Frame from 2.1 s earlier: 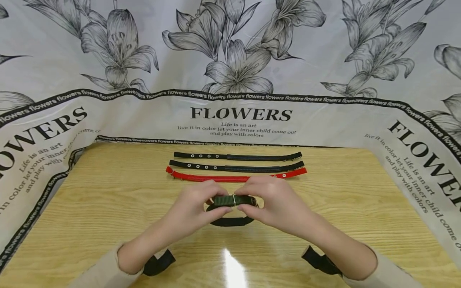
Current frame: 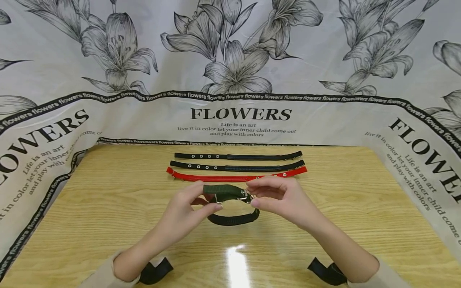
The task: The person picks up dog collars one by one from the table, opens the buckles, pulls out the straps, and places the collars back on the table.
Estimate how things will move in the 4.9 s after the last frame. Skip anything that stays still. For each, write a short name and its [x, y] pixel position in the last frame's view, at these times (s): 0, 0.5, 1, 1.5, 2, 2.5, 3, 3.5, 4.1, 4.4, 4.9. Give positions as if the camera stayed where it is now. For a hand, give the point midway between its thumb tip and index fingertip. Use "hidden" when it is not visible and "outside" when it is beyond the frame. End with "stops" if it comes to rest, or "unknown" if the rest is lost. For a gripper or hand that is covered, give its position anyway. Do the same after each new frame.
dark green dog collar: [229, 221] [228, 222] [229, 227] stops
left hand: [228, 204] [226, 198] [228, 200] [232, 203] [228, 199] [223, 194] [226, 197] [226, 198] [225, 198] [230, 202] [223, 196]
right hand: [257, 193] [260, 201] [260, 204] [259, 204] [259, 202] [263, 202] [259, 201] [258, 199] [261, 201] [257, 199] [264, 198]

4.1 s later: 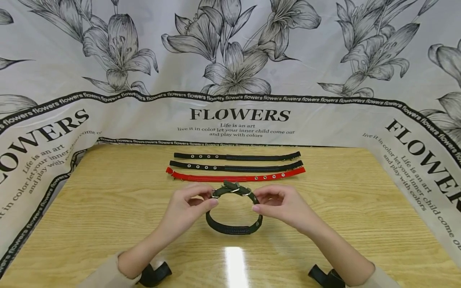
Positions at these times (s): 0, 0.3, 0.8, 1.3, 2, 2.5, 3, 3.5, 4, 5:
dark green dog collar: [230, 230] [231, 230] [230, 227] [231, 219] [232, 208] [235, 199] [237, 189] stops
left hand: [225, 198] [229, 201] [222, 195] [210, 187] [192, 189] [185, 188] [180, 181] [179, 180] [178, 181] [157, 173]
right hand: [259, 201] [256, 199] [263, 197] [273, 192] [291, 180] [300, 178] [310, 179] [311, 181] [309, 181] [337, 171]

